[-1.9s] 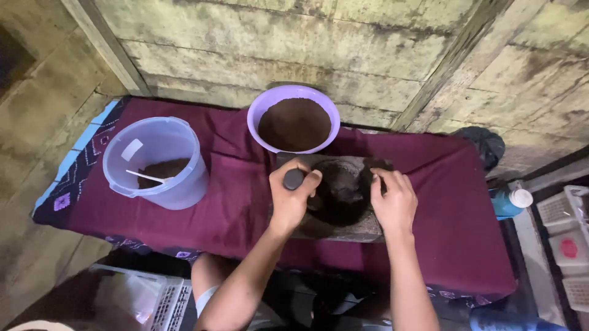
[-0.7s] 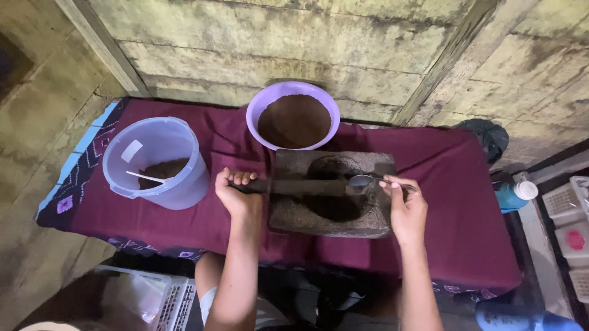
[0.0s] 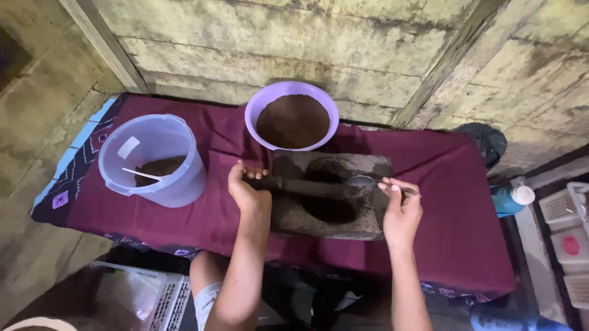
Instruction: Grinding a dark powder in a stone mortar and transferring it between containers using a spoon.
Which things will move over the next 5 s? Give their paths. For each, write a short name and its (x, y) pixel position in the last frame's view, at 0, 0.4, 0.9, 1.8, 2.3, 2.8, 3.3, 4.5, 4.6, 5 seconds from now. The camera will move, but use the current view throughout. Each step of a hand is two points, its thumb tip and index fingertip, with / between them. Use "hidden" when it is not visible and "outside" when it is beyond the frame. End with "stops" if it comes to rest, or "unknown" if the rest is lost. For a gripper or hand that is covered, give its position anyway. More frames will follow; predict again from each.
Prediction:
metal spoon: (383, 185) (381, 188) (386, 186) (385, 191) (390, 190) (393, 197) (381, 194) (383, 199) (381, 199) (377, 197)
right hand: (398, 187)/(391, 182) (394, 191)/(387, 188) (401, 188)/(393, 187) (401, 189)/(390, 192) (408, 189)/(410, 188) (409, 196)/(412, 195) (391, 193)/(392, 191) (396, 197)/(397, 195) (392, 197)/(393, 195) (388, 193)/(389, 191)

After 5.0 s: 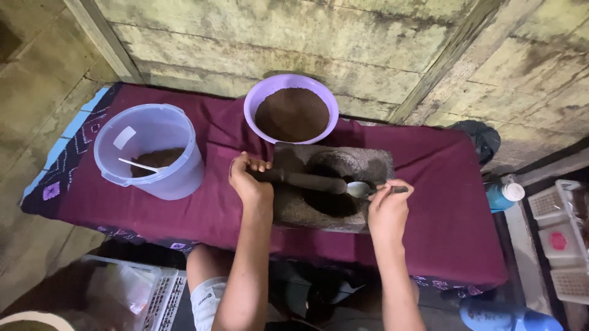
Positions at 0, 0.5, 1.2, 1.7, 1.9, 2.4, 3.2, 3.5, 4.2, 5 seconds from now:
metal spoon: (377, 190) (379, 187) (388, 189) (379, 191) (372, 193) (378, 187) (376, 191) (389, 186) stops
right hand: (389, 186)/(389, 185) (393, 184)/(382, 180) (399, 184)/(387, 192) (380, 187)/(370, 195) (377, 189)/(370, 200) (387, 185)/(377, 197) (384, 186)/(377, 198) (398, 185)/(392, 190) (404, 186)/(393, 195) (407, 188)/(398, 190)

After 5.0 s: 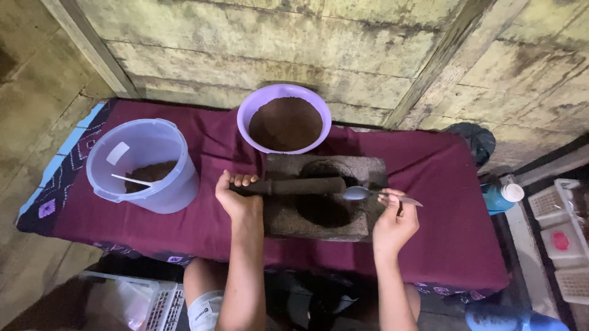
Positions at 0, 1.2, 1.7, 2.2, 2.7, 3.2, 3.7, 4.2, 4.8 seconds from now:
metal spoon: (381, 194) (368, 194) (366, 193) (358, 200) (358, 193) (358, 192) (359, 195) (360, 193) (364, 194)
right hand: (397, 193)/(388, 196) (382, 191)/(374, 203) (385, 190)/(378, 200) (375, 193)/(367, 204) (373, 191)/(366, 198) (380, 185)/(375, 193) (379, 187)/(372, 196) (384, 187)/(379, 192) (385, 188)/(379, 192)

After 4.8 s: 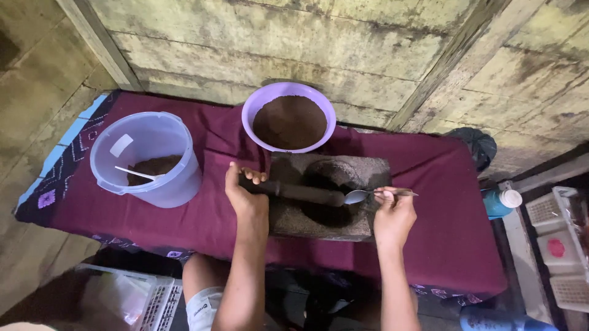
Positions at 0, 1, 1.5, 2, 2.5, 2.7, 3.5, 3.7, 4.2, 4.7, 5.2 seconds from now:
dark cylindrical pestle: (293, 191) (293, 191) (293, 192) (293, 191) (290, 192) (292, 195) (304, 200) (313, 199) (421, 218) (475, 245) (445, 233)
metal spoon: (379, 193) (372, 198) (370, 197) (366, 185) (351, 194) (341, 199) stops
left hand: (235, 163)/(240, 175) (227, 163)/(241, 175) (226, 163)/(240, 175) (230, 157)/(241, 172) (233, 166)/(235, 180) (230, 171)/(231, 184) (228, 174)/(239, 186) (233, 170)/(246, 181) (353, 162)/(357, 173) (437, 181)/(425, 187) (430, 193)/(416, 180)
right hand: (390, 189)/(385, 192) (383, 192)/(379, 196) (378, 191)/(375, 196) (376, 180)/(386, 180) (372, 183)/(387, 169) (388, 182)/(394, 175) (357, 213)/(367, 193) (369, 213)/(381, 191) (485, 256)/(494, 237) (526, 303)/(534, 292) (463, 277)/(467, 279)

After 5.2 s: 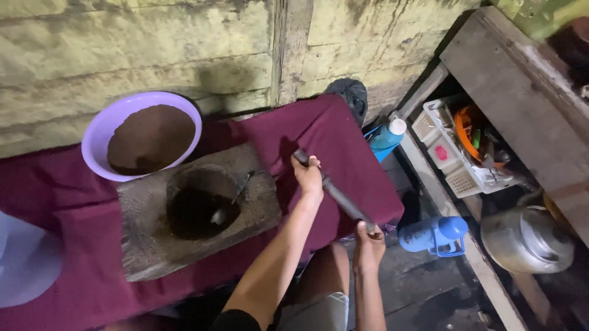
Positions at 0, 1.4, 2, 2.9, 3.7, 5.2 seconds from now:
dark cylindrical pestle: (334, 191) (320, 188) (322, 185) (317, 191) stops
metal spoon: (234, 199) (234, 199) (234, 199) (234, 199) (245, 189) (224, 197)
left hand: (312, 159)/(298, 151) (312, 175)/(296, 161) (321, 193)/(309, 170) (328, 209)/(323, 190) (178, 180)/(184, 175) (189, 195)/(192, 197)
right hand: (363, 222)/(367, 222) (331, 216)/(348, 210) (333, 214)/(349, 204) (346, 200)/(351, 190) (242, 188)/(242, 173) (227, 174)/(225, 152)

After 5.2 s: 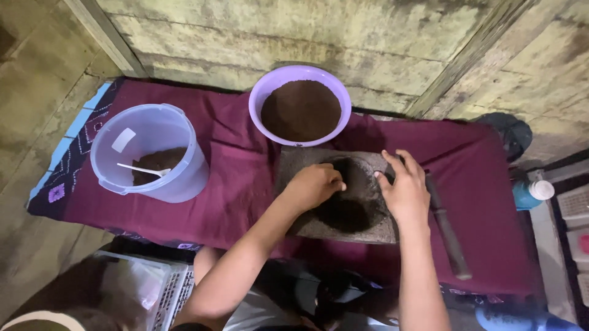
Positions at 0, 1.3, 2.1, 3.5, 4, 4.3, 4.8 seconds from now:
metal spoon: (344, 190) (351, 205) (336, 202) (337, 198) (337, 195) (335, 197) (330, 188)
left hand: (342, 183)/(340, 185) (340, 212)/(336, 214) (317, 199)/(312, 207) (326, 194)/(328, 195) (329, 193)/(329, 195) (329, 193)/(326, 196) (326, 186)/(323, 193)

